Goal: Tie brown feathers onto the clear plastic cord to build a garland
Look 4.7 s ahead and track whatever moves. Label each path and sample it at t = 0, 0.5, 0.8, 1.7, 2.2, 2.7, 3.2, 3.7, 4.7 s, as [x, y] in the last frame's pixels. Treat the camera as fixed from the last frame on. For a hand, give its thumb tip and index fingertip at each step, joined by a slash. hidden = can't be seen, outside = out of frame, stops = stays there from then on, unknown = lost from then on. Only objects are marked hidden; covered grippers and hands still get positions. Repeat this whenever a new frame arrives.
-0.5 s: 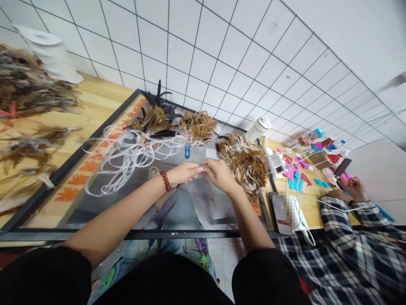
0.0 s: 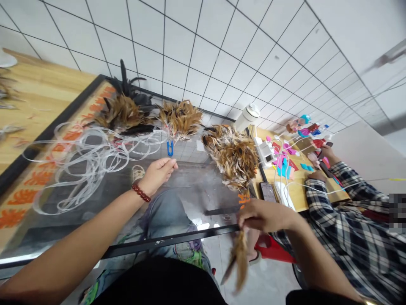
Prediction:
small bunch of brown feathers: [239, 254] [269, 271] [261, 210] [176, 181] [171, 183] [178, 186] [182, 176] [166, 188] [172, 183]
left hand: [179, 159]/[176, 168] [181, 163]/[178, 170] [181, 164]/[179, 171] [188, 174]/[182, 184] [187, 171]/[181, 180] [190, 182]/[190, 180] [187, 175]/[184, 182] [184, 175]/[181, 184] [182, 166]/[181, 174]
right hand: [245, 221]/[243, 232] [274, 242]/[270, 248] [283, 202]/[278, 200] [187, 170]/[182, 174] [185, 174]/[180, 162] [184, 176]/[187, 177] [180, 172]/[181, 176] [180, 175]/[180, 176] [202, 183]/[202, 171]

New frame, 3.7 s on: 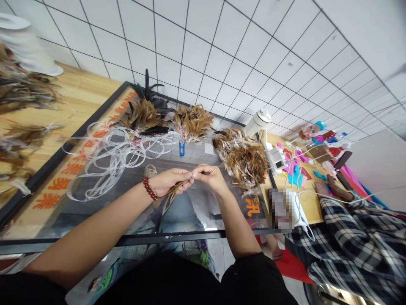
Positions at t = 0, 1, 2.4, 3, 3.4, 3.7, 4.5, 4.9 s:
small bunch of brown feathers: [178, 186] [183, 182] [179, 171] [184, 173] [186, 175] [177, 171] stops
single brown feather: hidden [207, 173] [199, 163] [190, 170] [191, 172] [191, 172] [191, 168] [195, 163]
left hand: [195, 175]/[192, 183] [194, 167]/[191, 174] [185, 157]/[186, 164] [187, 161]/[189, 167] [190, 163]/[192, 166] [180, 154]/[182, 159] [185, 157]/[183, 165] [184, 157]/[182, 164]
right hand: [191, 175]/[191, 176] [211, 185]/[211, 173] [201, 165]/[199, 166] [189, 166]/[188, 170] [188, 166]/[189, 172] [195, 164]/[196, 161] [197, 159]/[194, 163] [199, 162]/[198, 159]

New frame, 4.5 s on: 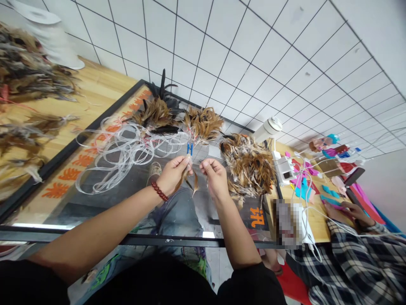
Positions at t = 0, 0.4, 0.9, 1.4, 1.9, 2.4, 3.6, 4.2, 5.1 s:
small bunch of brown feathers: [185, 173] [186, 172] [186, 175] [188, 174] [192, 178] [193, 182] [189, 177] [192, 183] [185, 180]
left hand: [193, 159]/[191, 166] [193, 158]/[190, 165] [194, 159]/[194, 162] [194, 160]/[194, 164] [199, 165]/[196, 175] [203, 169]/[199, 178] [198, 164]/[198, 166] [204, 171]/[200, 180] [198, 162]/[193, 168]
right hand: [205, 161]/[201, 165] [206, 164]/[205, 161] [194, 164]/[194, 170] [192, 167]/[195, 168] [200, 166]/[199, 168] [201, 169]/[198, 169] [196, 167]/[205, 167] [201, 170]/[199, 168] [217, 168]/[213, 164]

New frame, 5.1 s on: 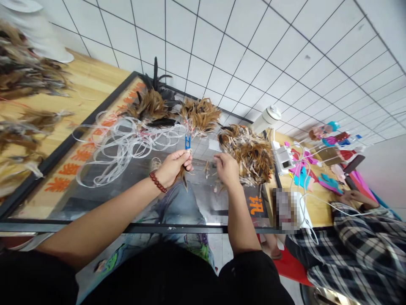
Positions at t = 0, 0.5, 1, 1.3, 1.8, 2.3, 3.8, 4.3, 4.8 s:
small bunch of brown feathers: [183, 171] [183, 172] [185, 172] [186, 173] [186, 172] [188, 172] [189, 167] [192, 170] [187, 175]
single brown feather: [209, 166] [211, 165] [196, 164] [195, 166] hidden hidden hidden hidden hidden
left hand: [195, 153]/[191, 160] [194, 152]/[191, 159] [197, 155]/[194, 162] [197, 156]/[195, 163] [195, 154]/[192, 161] [198, 158]/[196, 167] [194, 156]/[194, 161] [201, 162]/[199, 171] [200, 161]/[196, 168]
right hand: [215, 159]/[211, 156] [212, 156]/[211, 158] [199, 156]/[200, 159] [198, 156]/[197, 159] [198, 160]/[199, 157] [202, 158]/[201, 158] [192, 159]/[203, 156] [199, 163]/[196, 159] [196, 157]/[197, 161]

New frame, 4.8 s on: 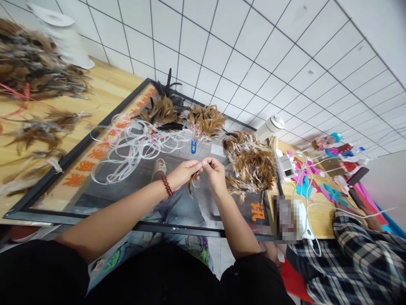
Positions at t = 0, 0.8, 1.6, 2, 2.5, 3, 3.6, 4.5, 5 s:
small bunch of brown feathers: [193, 178] [190, 175] [182, 165] [187, 165] [199, 177] [194, 164] [193, 167] [190, 165] [189, 173]
left hand: [206, 165]/[202, 172] [200, 158]/[197, 166] [186, 148]/[187, 156] [191, 156]/[192, 162] [205, 178]/[198, 184] [198, 161]/[196, 168] [194, 163]/[194, 170] [196, 153]/[194, 162] [202, 163]/[200, 171]
right hand: [202, 161]/[203, 165] [196, 137]/[193, 137] [211, 161]/[210, 150] [200, 165]/[198, 167] [203, 169]/[202, 171] [199, 170]/[196, 173] [196, 172]/[195, 175] [201, 162]/[199, 158] [206, 160]/[208, 162]

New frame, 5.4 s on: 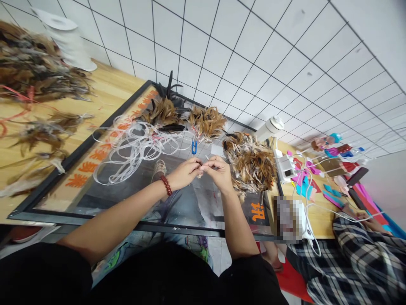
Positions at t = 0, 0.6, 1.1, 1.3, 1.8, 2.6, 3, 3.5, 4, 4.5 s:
small bunch of brown feathers: [197, 169] [195, 169] [197, 167] [196, 163] [199, 162] [198, 163] [196, 161] [198, 161] [199, 158] [196, 160]
left hand: [203, 170]/[202, 176] [198, 170]/[199, 174] [201, 167]/[200, 176] [199, 163]/[202, 168] [201, 160]/[202, 163] [201, 164]/[198, 169] [200, 165]/[200, 167] [197, 160]/[199, 162] [196, 158]/[196, 160] [200, 164]/[201, 160]
right hand: [201, 167]/[202, 168] [196, 168]/[197, 170] [202, 164]/[201, 160] [203, 163]/[201, 164] [204, 162]/[203, 156] [202, 164]/[201, 166] [203, 164]/[201, 166] [201, 163]/[200, 156] [213, 156]/[212, 160] [203, 161]/[203, 163]

